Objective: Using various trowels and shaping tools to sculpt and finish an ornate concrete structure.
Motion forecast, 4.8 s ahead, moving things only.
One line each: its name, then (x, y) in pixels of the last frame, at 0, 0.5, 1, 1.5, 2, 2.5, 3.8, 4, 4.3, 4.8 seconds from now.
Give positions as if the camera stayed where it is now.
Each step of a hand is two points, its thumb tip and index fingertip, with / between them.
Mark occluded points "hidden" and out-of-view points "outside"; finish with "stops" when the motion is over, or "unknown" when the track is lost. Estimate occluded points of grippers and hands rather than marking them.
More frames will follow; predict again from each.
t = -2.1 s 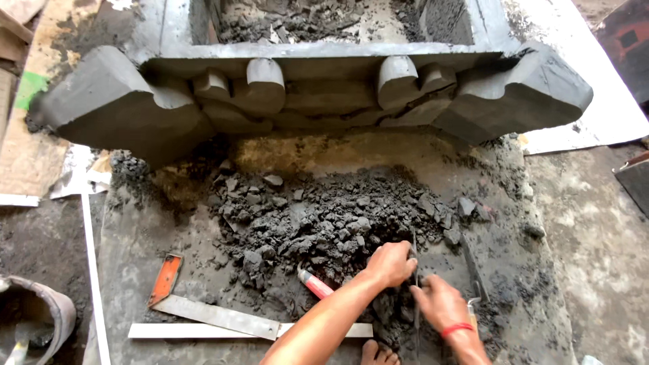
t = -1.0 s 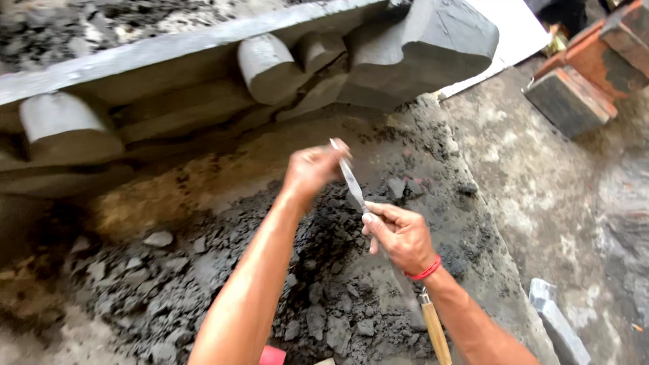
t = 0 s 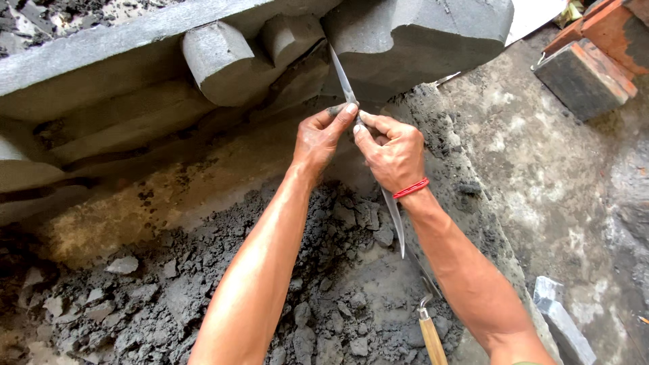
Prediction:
double-ended metal carving blade: (371, 147) (370, 145) (378, 172) (368, 193) (365, 159) (363, 153) (369, 147) (369, 167) (373, 152) (368, 143)
left hand: (361, 108)/(358, 104) (360, 107)/(357, 106) (347, 104)/(350, 108) (331, 119)/(338, 127) (343, 121)/(347, 121) (333, 116)/(339, 110) (351, 100)/(349, 98) (353, 104)/(351, 107) (362, 108)/(359, 108) (362, 108)/(356, 105)
right hand: (359, 128)/(359, 112) (357, 127)/(356, 116) (366, 161)/(366, 149) (357, 185)/(355, 167) (352, 151)/(351, 138) (345, 139)/(343, 131) (360, 123)/(353, 117) (364, 148)/(357, 137) (366, 139)/(367, 122) (358, 130)/(360, 116)

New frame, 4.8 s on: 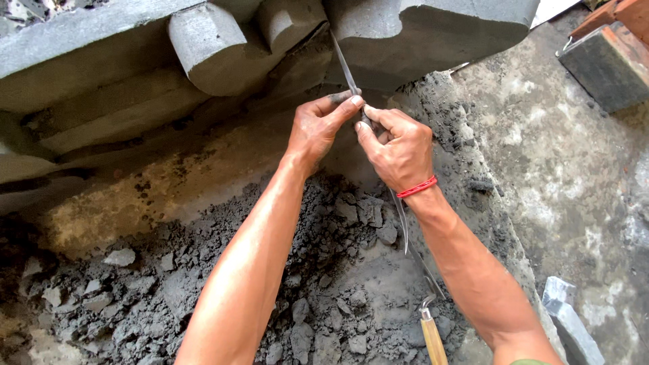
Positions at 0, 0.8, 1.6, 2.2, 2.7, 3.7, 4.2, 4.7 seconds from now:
double-ended metal carving blade: (373, 137) (386, 177) (317, 180) (272, 135) (247, 119) (370, 145) (366, 138) (372, 140)
left hand: (367, 99)/(361, 95) (332, 92)/(349, 94) (321, 116)/(321, 130) (261, 122)/(275, 138) (228, 123)/(251, 129) (358, 103)/(357, 102) (359, 97)/(359, 97) (365, 100)/(365, 102)
right hand: (362, 123)/(365, 108) (371, 167)/(366, 158) (319, 154)/(309, 147) (292, 105)/(278, 104) (278, 81)/(262, 81) (364, 129)/(361, 112) (357, 117)/(358, 104) (359, 119)/(358, 109)

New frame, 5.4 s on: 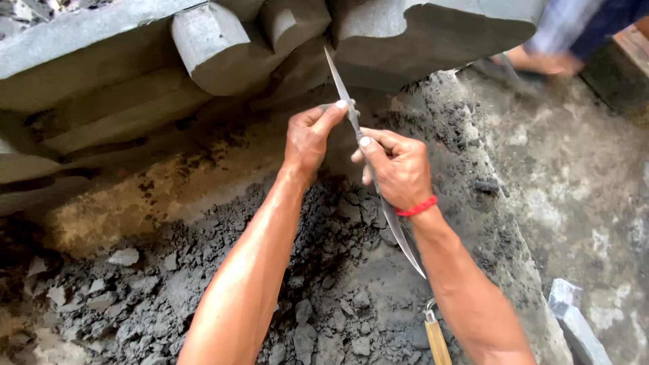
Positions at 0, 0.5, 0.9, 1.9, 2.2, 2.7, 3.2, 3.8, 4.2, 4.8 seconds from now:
double-ended metal carving blade: (369, 160) (372, 153) (369, 155) (346, 159) (338, 162) (328, 163) (324, 164) (319, 162) (319, 164) (317, 167)
left hand: (350, 97)/(353, 107) (359, 102)/(358, 103) (356, 104)/(354, 103) (338, 115)/(335, 118) (332, 117)/(332, 125) (323, 122)/(324, 134) (316, 127)/(313, 142) (310, 130)/(309, 141) (308, 135)/(309, 143) (308, 137)/(308, 146)
right hand: (368, 143)/(359, 131) (367, 121)/(358, 115) (361, 123)/(353, 116) (333, 138)/(330, 128) (331, 142)/(327, 133) (321, 147)/(318, 138) (318, 149)/(315, 142) (312, 152)/(312, 146) (311, 156)/(310, 151) (308, 158)/(308, 155)

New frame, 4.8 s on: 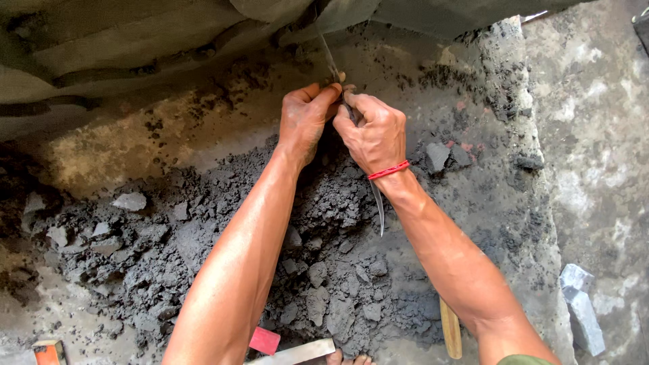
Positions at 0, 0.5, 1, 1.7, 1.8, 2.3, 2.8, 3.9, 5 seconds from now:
double-ended metal carving blade: (354, 120) (349, 123) (341, 129) (333, 135) (329, 136) (327, 139) (327, 137) outside (182, 303)
small red-handled trowel: (262, 340) (262, 340) (262, 340) (262, 340) (262, 340) (262, 340) (262, 340) (228, 347) (234, 325)
long wooden-handled trowel: (446, 304) (446, 304) (446, 304) (446, 304) (446, 304) (446, 304) (446, 304) (446, 304) (448, 285)
left hand: (349, 82)/(346, 94) (336, 87)/(335, 103) (330, 92)/(328, 111) (321, 97)/(324, 112) (320, 96)/(322, 112) (316, 99)/(317, 117) (315, 99)/(316, 98) outside (208, 294)/(149, 318)
right hand: (344, 108)/(344, 104) (340, 112)/(340, 109) (335, 114)/(333, 110) (326, 114)/(318, 112) (324, 113)/(315, 111) (323, 114)/(315, 114) (323, 110)/(314, 113) outside (431, 316)/(445, 309)

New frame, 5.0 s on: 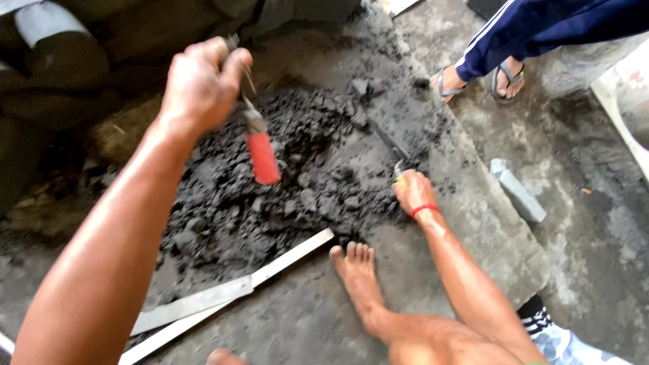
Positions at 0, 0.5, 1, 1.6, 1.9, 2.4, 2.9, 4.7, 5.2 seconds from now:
double-ended metal carving blade: (235, 69) (200, 115) (169, 121) (134, 128) (142, 125) (42, 96) outside outside outside
small red-handled trowel: (258, 137) (205, 177) (165, 182) (146, 196) (152, 192) (137, 151) outside outside outside
long wooden-handled trowel: (399, 164) (301, 259) (267, 318) (236, 268) (277, 240) (331, 213) (115, 291) (57, 225) (195, 202)
orange-handled try square: (172, 311) (172, 311) (149, 330) stops
long flat metal straightedge: (225, 301) (225, 301) (235, 338) (198, 346) stops
pile of dark cement scraps: (279, 172) (279, 172) (279, 172) (281, 182) (286, 178) (305, 173) (272, 178) (272, 178) (278, 177)
left hand: (246, 60)/(221, 84) (219, 100)/(207, 99) (181, 109)/(164, 110) (143, 112)/(128, 136) (150, 107)/(141, 135) (65, 70)/(77, 95) outside outside outside
right hand: (395, 188)/(404, 184) (321, 259)/(321, 259) (280, 332)/(287, 317) (242, 272)/(256, 273) (280, 242)/(289, 247) (326, 216)/(332, 236) (113, 287)/(141, 288) (55, 213)/(67, 216) (179, 178)/(186, 191)

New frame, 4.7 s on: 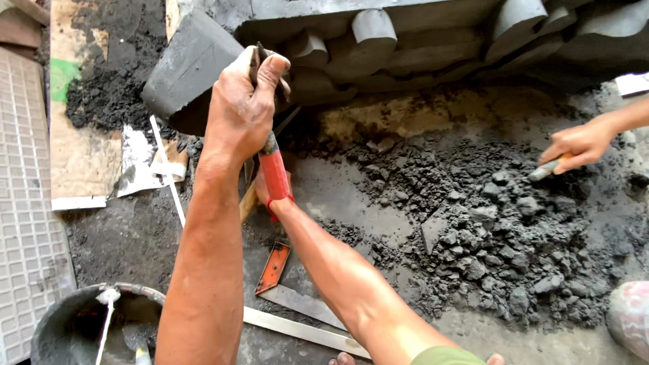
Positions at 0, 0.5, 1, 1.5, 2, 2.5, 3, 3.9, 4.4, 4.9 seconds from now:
double-ended metal carving blade: (253, 117) (320, 126) (383, 132) (402, 136) (430, 144) (421, 144) (406, 130) (371, 146) (352, 160) (344, 156)
small red-handled trowel: (271, 157) (330, 157) (389, 161) (406, 163) (431, 173) (425, 174) (411, 158) (376, 173) (359, 183) (359, 182)
long wooden-handled trowel: (259, 177) (370, 205) (460, 267) (423, 253) (490, 258) (555, 285) (417, 287) (484, 220) (475, 178) (404, 325)
pile of dark cement scraps: (487, 223) (500, 223) (571, 244) (551, 243) (557, 246) (562, 240) (565, 246) (568, 243) (561, 237) (555, 246)
left hand: (283, 54)/(279, 82) (364, 59)/(354, 77) (443, 68)/(426, 88) (461, 77)/(447, 95) (496, 91)/(473, 110) (485, 91)/(466, 107) (471, 64)/(454, 81) (424, 87)/(416, 100) (400, 97)/(395, 108) (396, 92)/(388, 108)
right hand: (262, 168)/(267, 173) (374, 181)/(367, 193) (446, 255)/(446, 246) (418, 263)/(426, 268) (494, 260)/(492, 270) (549, 261)/(545, 278) (418, 269)/(410, 275) (488, 213)/(478, 215) (473, 169)/(457, 180) (418, 317)/(425, 316)

